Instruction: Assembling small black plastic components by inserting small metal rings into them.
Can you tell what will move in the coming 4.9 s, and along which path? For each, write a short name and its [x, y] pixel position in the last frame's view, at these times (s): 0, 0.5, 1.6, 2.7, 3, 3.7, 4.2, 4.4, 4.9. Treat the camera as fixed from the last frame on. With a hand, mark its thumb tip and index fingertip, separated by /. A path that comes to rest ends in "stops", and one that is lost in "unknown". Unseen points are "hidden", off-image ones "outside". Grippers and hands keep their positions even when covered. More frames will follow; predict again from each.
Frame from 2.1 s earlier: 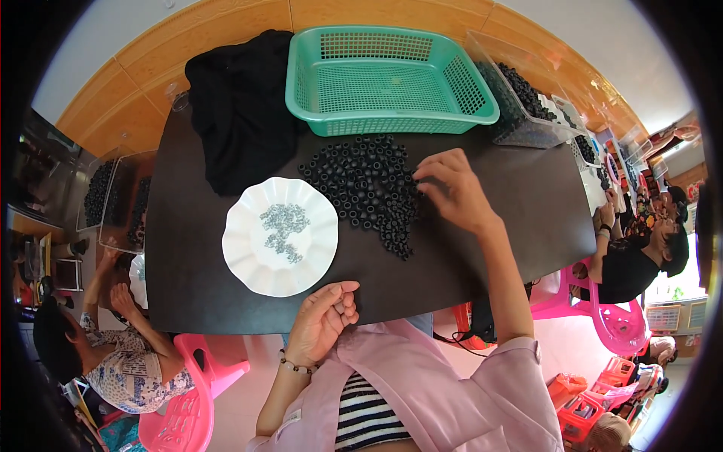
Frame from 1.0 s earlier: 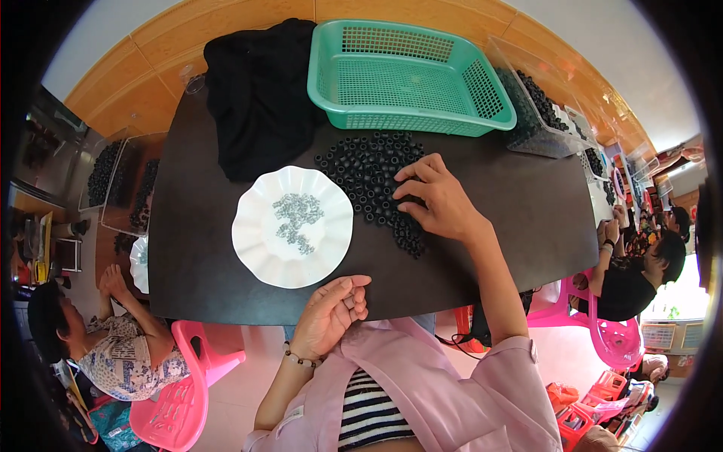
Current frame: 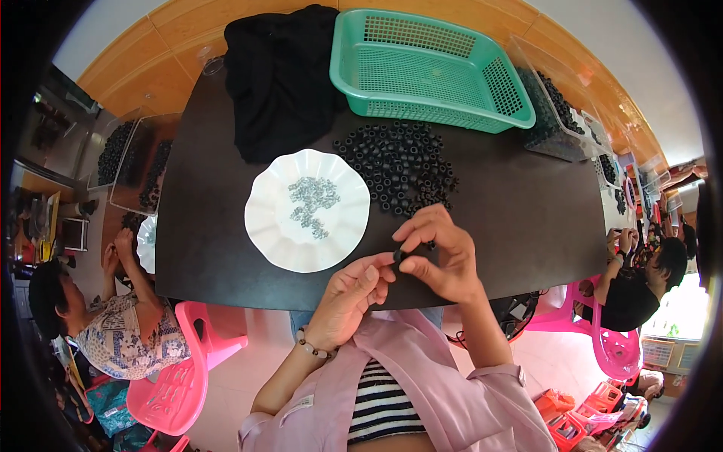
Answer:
black plastic cylindrical housing: [399, 257] [377, 274] hidden hidden [324, 300] [327, 297] [325, 296] [330, 291] [348, 273]
small silver metal ring: hidden hidden hidden hidden hidden hidden [312, 235] [322, 233] [358, 267]
left hand: [371, 266]/[392, 259] [364, 269]/[382, 272] [349, 285]/[343, 270] [343, 292]/[332, 291] [336, 303]/[325, 294] [336, 301]/[326, 293] [334, 301]/[324, 293] [324, 294]/[333, 291] [330, 275]/[357, 273]
right hand: [398, 267]/[411, 248] [377, 289]/[387, 264] [362, 333]/[348, 309] [369, 257]/[364, 240] [355, 234]/[346, 230] [344, 235]/[332, 232] [326, 232]/[318, 230] [331, 235]/[327, 231] [368, 259]/[356, 262]

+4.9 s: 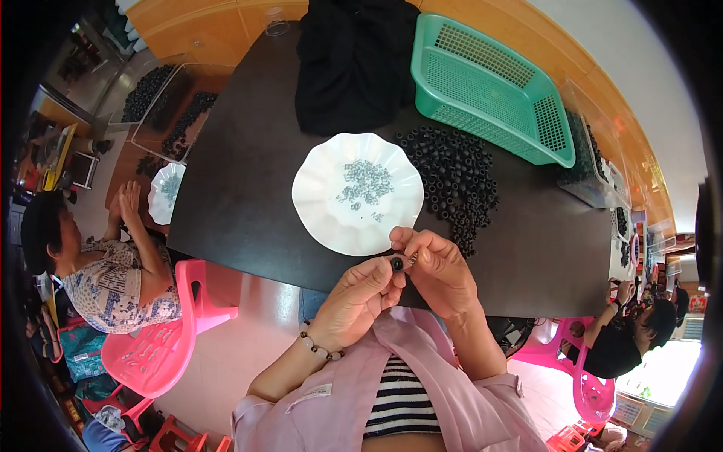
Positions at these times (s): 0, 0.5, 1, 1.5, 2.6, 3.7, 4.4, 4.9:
black plastic cylindrical housing: [396, 263] [402, 264] [406, 264] [404, 263] [401, 261] [399, 260] [405, 262] [421, 267]
small black plastic insert: hidden hidden hidden hidden [466, 257] [466, 248] [455, 253] [441, 266]
left hand: [380, 262]/[404, 265] [387, 261]/[404, 269] [391, 261]/[408, 266] [392, 255]/[409, 264] [388, 253]/[405, 262] [386, 252]/[405, 261] [391, 253]/[408, 263] [408, 258]/[426, 267]
right hand: [425, 253]/[410, 253] [420, 261]/[411, 257] [415, 264]/[405, 242] [503, 249]/[503, 241] [469, 265]/[482, 254] [471, 250]/[472, 249] [461, 250]/[455, 245] [444, 268]/[442, 258]

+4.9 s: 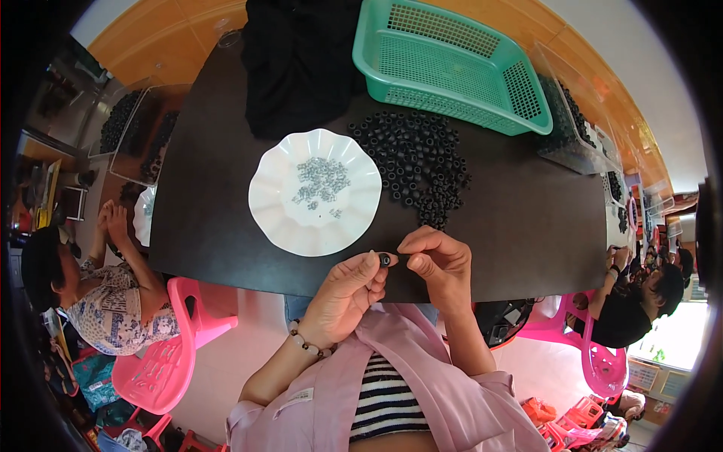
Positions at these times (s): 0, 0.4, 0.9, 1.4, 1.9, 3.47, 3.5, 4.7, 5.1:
small black plastic insert: [404, 258] [398, 265] [393, 265] [391, 268] [395, 273] hidden hidden hidden [382, 257]
left hand: [369, 253]/[390, 259] [369, 258]/[384, 266] [366, 260]/[380, 270] [369, 262]/[381, 273] [378, 269]/[385, 286] [373, 262]/[390, 278] [374, 261]/[390, 278] [370, 254]/[385, 267] [364, 257]/[383, 257]
right hand: [407, 260]/[405, 249] [399, 271]/[402, 260] [392, 272]/[398, 260] [390, 275]/[396, 262] [398, 283]/[372, 257] [379, 277]/[367, 251] [379, 277]/[367, 251] [378, 269]/[370, 250] [374, 279]/[376, 224]

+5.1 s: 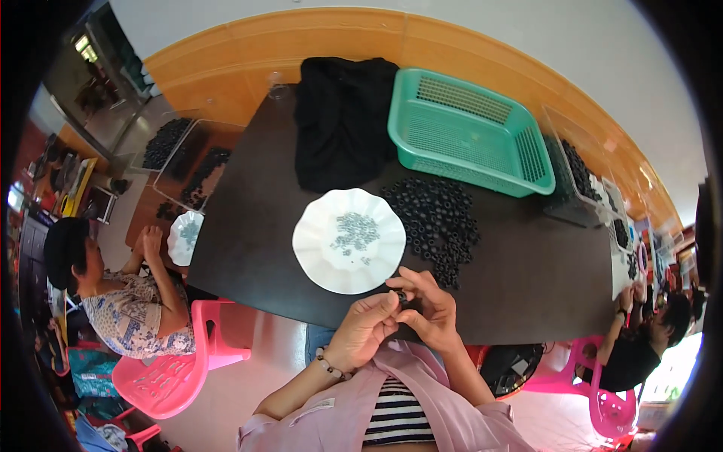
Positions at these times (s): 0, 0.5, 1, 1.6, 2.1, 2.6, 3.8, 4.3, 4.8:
right hand: [396, 316]/[402, 271] [407, 325]/[407, 283] [408, 309]/[423, 300] [407, 303]/[417, 300] [410, 296]/[416, 295] [411, 302]/[413, 277] [395, 323]/[402, 282] [410, 314]/[422, 293] [415, 305]/[421, 295]

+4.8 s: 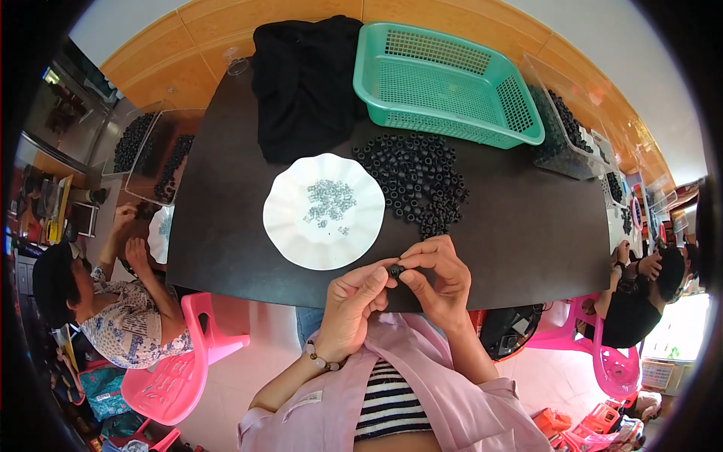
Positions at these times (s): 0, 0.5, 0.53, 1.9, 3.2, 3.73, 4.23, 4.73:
black plastic cylindrical housing: [394, 271] [396, 275] [396, 275] [396, 274] [396, 281] [396, 283] [401, 273] [575, 118]
left hand: [379, 270]/[395, 265] [386, 279]/[391, 272] [386, 279]/[391, 272] [381, 276]/[392, 278] [390, 285]/[394, 280] [385, 283]/[394, 282] [376, 274]/[392, 281] [363, 263]/[384, 262]
right hand: [400, 275]/[405, 264] [400, 277]/[402, 267] [400, 278]/[401, 268] [402, 273]/[401, 267] [405, 275]/[410, 275] [413, 276]/[408, 269] [401, 285]/[401, 268] [574, 113]/[579, 111]

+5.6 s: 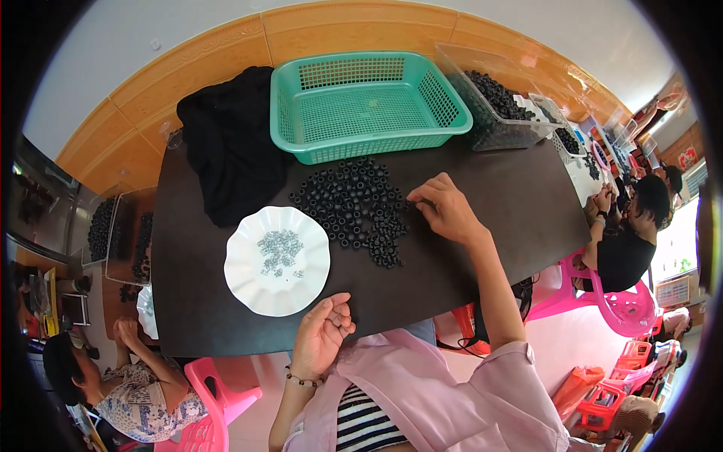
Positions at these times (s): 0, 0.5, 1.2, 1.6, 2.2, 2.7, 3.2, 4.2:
black plastic cylindrical housing: hidden [398, 206] [378, 258] [361, 290] [357, 296] [352, 303] [326, 312] [321, 311]
right hand: [423, 207]/[415, 197] [408, 210]/[401, 200] [392, 261]/[389, 247] [374, 294]/[364, 280] [367, 303]/[356, 287] [361, 308]/[352, 295] [319, 274]/[311, 272] [310, 258]/[307, 255]

